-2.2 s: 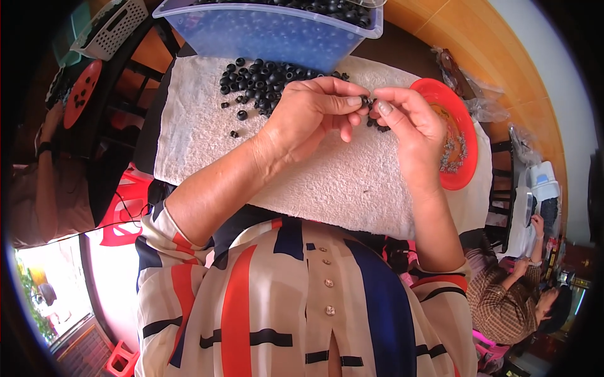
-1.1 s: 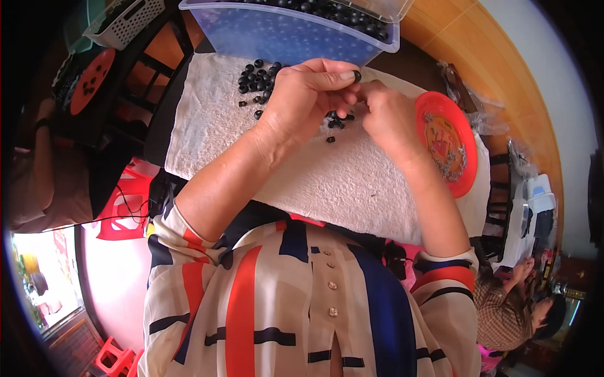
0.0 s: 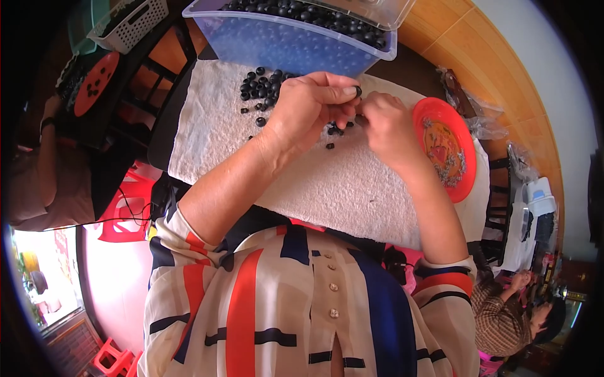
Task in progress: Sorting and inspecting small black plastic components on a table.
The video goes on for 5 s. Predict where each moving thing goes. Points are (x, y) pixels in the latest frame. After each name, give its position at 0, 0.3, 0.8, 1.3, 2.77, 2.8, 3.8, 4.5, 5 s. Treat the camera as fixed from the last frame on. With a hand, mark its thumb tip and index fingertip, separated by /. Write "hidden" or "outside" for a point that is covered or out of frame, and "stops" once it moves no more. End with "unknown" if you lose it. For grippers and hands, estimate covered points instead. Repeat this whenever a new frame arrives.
round black plastic cap: (358, 91) (365, 101) (364, 100) (369, 106) hidden hidden hidden hidden hidden
small black plastic insert: (360, 119) (375, 99) (372, 96) (374, 103) hidden hidden hidden hidden hidden
pile of black plastic caps: (274, 92) (274, 92) (274, 92) (274, 92) (274, 92) (274, 92) (274, 92) (274, 92) (293, 100)
left hand: (348, 88)/(351, 87) (356, 97)/(360, 97) (359, 98)/(359, 98) (363, 104)/(365, 103) (358, 101)/(364, 110) (358, 101)/(364, 110) (329, 18)/(323, 3) (276, 119)/(268, 86) (284, 119)/(265, 70)
right hand: (364, 118)/(359, 112) (380, 101)/(379, 92) (377, 102)/(375, 91) (378, 105)/(381, 101) (376, 122)/(387, 116) (377, 123)/(388, 118) (414, 102)/(425, 94) (381, 109)/(381, 99) (351, 126)/(351, 104)

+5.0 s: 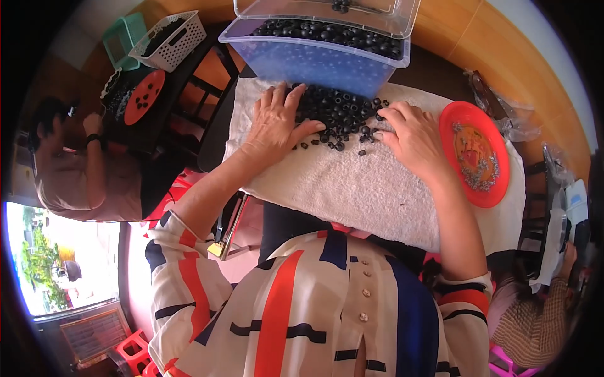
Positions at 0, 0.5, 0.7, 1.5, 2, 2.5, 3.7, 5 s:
round black plastic cap: hidden hidden hidden hidden hidden hidden (410, 144) (407, 158)
pile of black plastic caps: (335, 113) (340, 113) (345, 111) (352, 115) (334, 114) (358, 114) (329, 111) (329, 111)
left hand: (322, 129)/(302, 85) (363, 161)/(365, 108) (360, 154)/(369, 109) (316, 130)/(321, 109) (312, 148)/(317, 136) (326, 122)/(325, 112) (401, 135)/(404, 136) (406, 158)/(409, 155)
right hand: (385, 134)/(383, 113) (394, 136)/(390, 114) (401, 138)/(392, 114) (403, 139)/(392, 123) outside outside (417, 152)/(413, 132) (482, 158)/(483, 154)

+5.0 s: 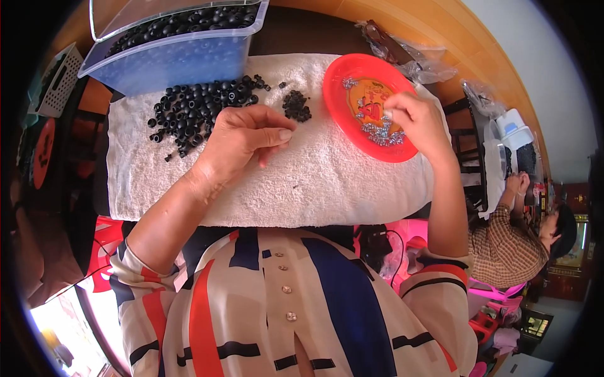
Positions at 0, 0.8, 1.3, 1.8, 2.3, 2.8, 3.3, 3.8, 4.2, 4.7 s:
round black plastic cap: (291, 133) (291, 136) (294, 136) (292, 128) (291, 124) (291, 127) (292, 126) (290, 123) (289, 115) (289, 110)
small metal spring: hidden hidden hidden hidden hidden hidden hidden hidden (349, 81) (288, 102)
left hand: (289, 134)/(293, 129) (291, 139)/(295, 132) (291, 140)/(297, 131) (288, 131)/(293, 126) (286, 124)/(294, 118) (286, 129)/(293, 122) (287, 127)/(294, 121) (284, 125)/(291, 119) (282, 115)/(291, 111) (281, 112)/(287, 108)
right hand: (388, 109)/(389, 104) (374, 120)/(374, 115) (363, 70)/(363, 67) (361, 76)/(364, 73) (378, 79)/(381, 76) (379, 84)/(374, 78) (374, 89)/(374, 83) (377, 88)/(378, 85) (356, 81)/(354, 74) (294, 101)/(292, 95)

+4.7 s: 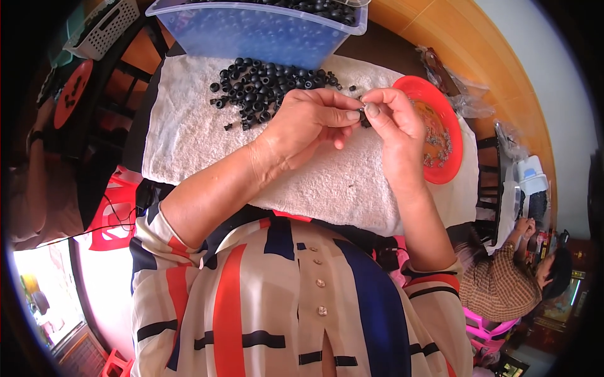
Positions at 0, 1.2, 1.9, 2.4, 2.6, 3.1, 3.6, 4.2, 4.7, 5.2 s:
round black plastic cap: (361, 113) (353, 105) (332, 78) (338, 87) (346, 96) (351, 94) (354, 98) (352, 102) stops
small black plastic insert: hidden hidden hidden (353, 117) (362, 95) (357, 90) (360, 93) (353, 98) (363, 98) (359, 101)
left hand: (355, 114)/(359, 111) (345, 100)/(349, 100) (323, 74)/(331, 74) (329, 83)/(336, 82) (338, 91)/(344, 90) (345, 95)/(346, 91) (349, 100)/(349, 93) (349, 104)/(348, 97) stops
right hand: (369, 106)/(369, 101) (359, 118)/(364, 106) (387, 107)/(386, 104) (363, 118)/(356, 112) (367, 100)/(361, 93) (365, 93)/(360, 83) (364, 98)/(363, 89) (360, 103)/(361, 97) (374, 101)/(372, 93) (364, 101)/(363, 93)

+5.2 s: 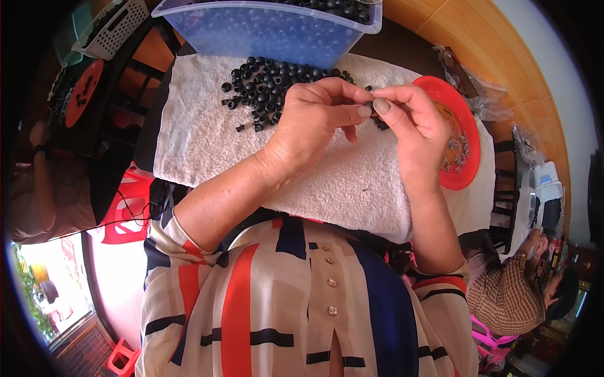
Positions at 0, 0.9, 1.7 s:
right hand: (380, 103)/(379, 95) (383, 105)/(382, 95) (373, 117)/(380, 100)

